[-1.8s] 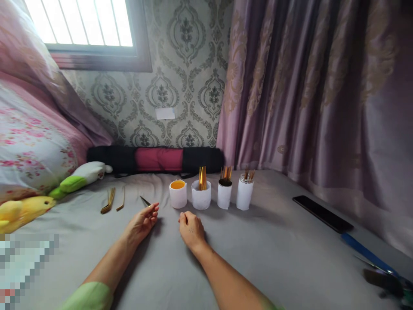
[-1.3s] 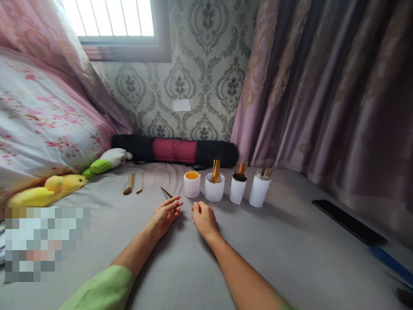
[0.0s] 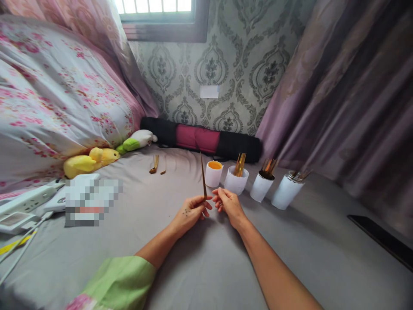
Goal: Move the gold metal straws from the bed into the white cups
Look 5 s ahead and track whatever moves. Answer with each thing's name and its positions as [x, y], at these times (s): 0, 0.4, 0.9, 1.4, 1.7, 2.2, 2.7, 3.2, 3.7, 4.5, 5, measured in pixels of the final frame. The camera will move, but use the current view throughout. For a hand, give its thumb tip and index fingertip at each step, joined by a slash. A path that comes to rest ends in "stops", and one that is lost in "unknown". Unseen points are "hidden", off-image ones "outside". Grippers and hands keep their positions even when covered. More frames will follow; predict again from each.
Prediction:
gold metal spoon straw: [204, 179] [213, 185] [220, 191] [222, 190] [222, 190] [222, 189] [222, 191] [224, 191] [226, 191] [228, 194] [227, 196]
left hand: [209, 203]/[215, 197] [214, 211]/[221, 207] [219, 218]/[225, 215] [221, 217]/[226, 216] [218, 213]/[223, 211] [214, 215]/[218, 207] [213, 216]/[217, 205] [214, 217]/[218, 206] [214, 219]/[219, 208] [214, 221]/[217, 210] [212, 217]/[214, 210]
right hand: [219, 188]/[213, 193] [223, 183]/[217, 186] [222, 183]/[218, 187] [221, 184]/[217, 187] [222, 184]/[217, 187] [222, 184]/[217, 186] [223, 184]/[219, 182] [226, 183]/[229, 173] [231, 179]/[241, 165] [236, 178]/[240, 171] [241, 177]/[245, 174]

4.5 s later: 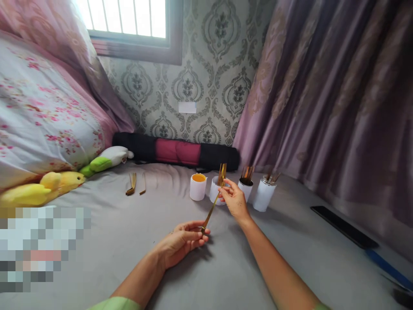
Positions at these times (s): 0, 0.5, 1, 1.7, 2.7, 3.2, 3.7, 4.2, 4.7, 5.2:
gold metal spoon straw: [214, 205] [213, 207] [228, 189] [235, 169] [223, 174] [220, 177] [221, 175] [222, 176] [223, 175] hidden
left hand: [203, 236]/[205, 224] [201, 232]/[202, 224] [193, 219]/[197, 217] [190, 217]/[193, 214] stops
right hand: [220, 189]/[223, 180] [224, 187]/[228, 183] [241, 171]/[246, 168] [248, 153]/[251, 148] [222, 163]/[221, 158] [219, 167]/[217, 162] [223, 164]/[219, 161] [225, 165]/[222, 161] [228, 164]/[224, 160] [232, 163]/[229, 163]

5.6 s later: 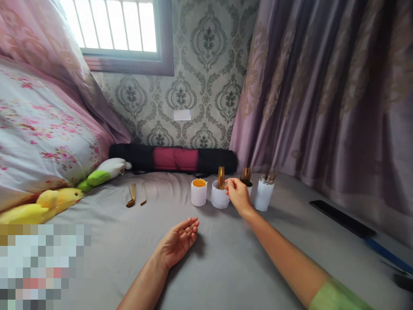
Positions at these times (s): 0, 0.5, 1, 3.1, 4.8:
left hand: [193, 222]/[195, 219] [193, 223]/[196, 219] [194, 221]/[197, 219] [145, 204]/[145, 203] [145, 203]/[146, 203]
right hand: [229, 180]/[225, 183] [210, 204]/[206, 210] [210, 208]/[206, 215] stops

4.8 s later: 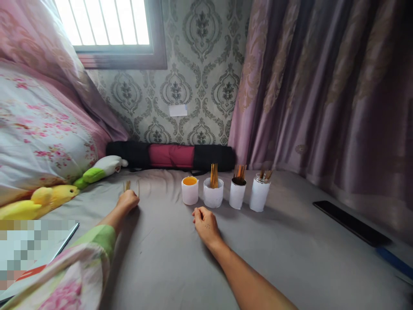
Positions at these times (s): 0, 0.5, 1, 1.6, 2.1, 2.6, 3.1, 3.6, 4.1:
gold metal spoon straw: [139, 190] [141, 191] [146, 191] [152, 194] [159, 198] [164, 198] [166, 199] [175, 195] [183, 195]
left hand: [136, 200]/[137, 201] [141, 197]/[142, 196] [147, 198]/[147, 192] [156, 201]/[157, 195] [165, 205]/[166, 200] [174, 211]/[175, 205] [177, 216]/[179, 210] [180, 221]/[185, 214] [180, 224]/[188, 216]

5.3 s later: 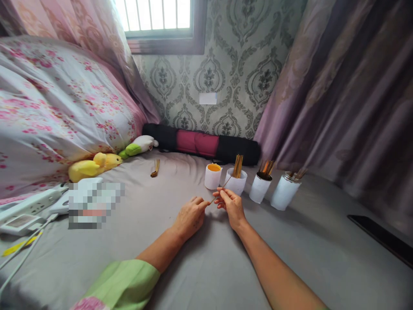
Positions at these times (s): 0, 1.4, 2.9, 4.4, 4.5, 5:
gold metal spoon straw: [221, 189] [221, 191] [223, 190] [223, 196] stops
left hand: [203, 209]/[212, 205] [208, 211]/[213, 207] [213, 215]/[216, 207] [210, 219]/[214, 210] stops
right hand: [221, 191]/[217, 189] [220, 190]/[217, 190] [221, 191]/[218, 190] [237, 177]/[242, 173] [238, 178]/[242, 174] [239, 179]/[243, 176]

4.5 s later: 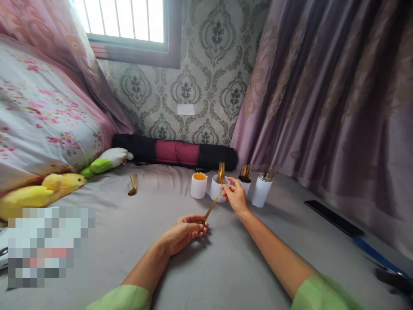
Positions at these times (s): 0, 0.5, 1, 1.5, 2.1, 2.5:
gold metal spoon straw: [214, 203] [215, 204] [223, 198] [238, 183] [242, 167] [238, 163]
left hand: [205, 228]/[206, 219] [205, 227]/[206, 219] [200, 219]/[202, 215] [194, 213]/[197, 210] stops
right hand: [224, 184]/[227, 179] [226, 185]/[228, 182] [236, 179]/[239, 176] [252, 165]/[256, 162] [258, 152]/[261, 147] [246, 151]/[247, 145]

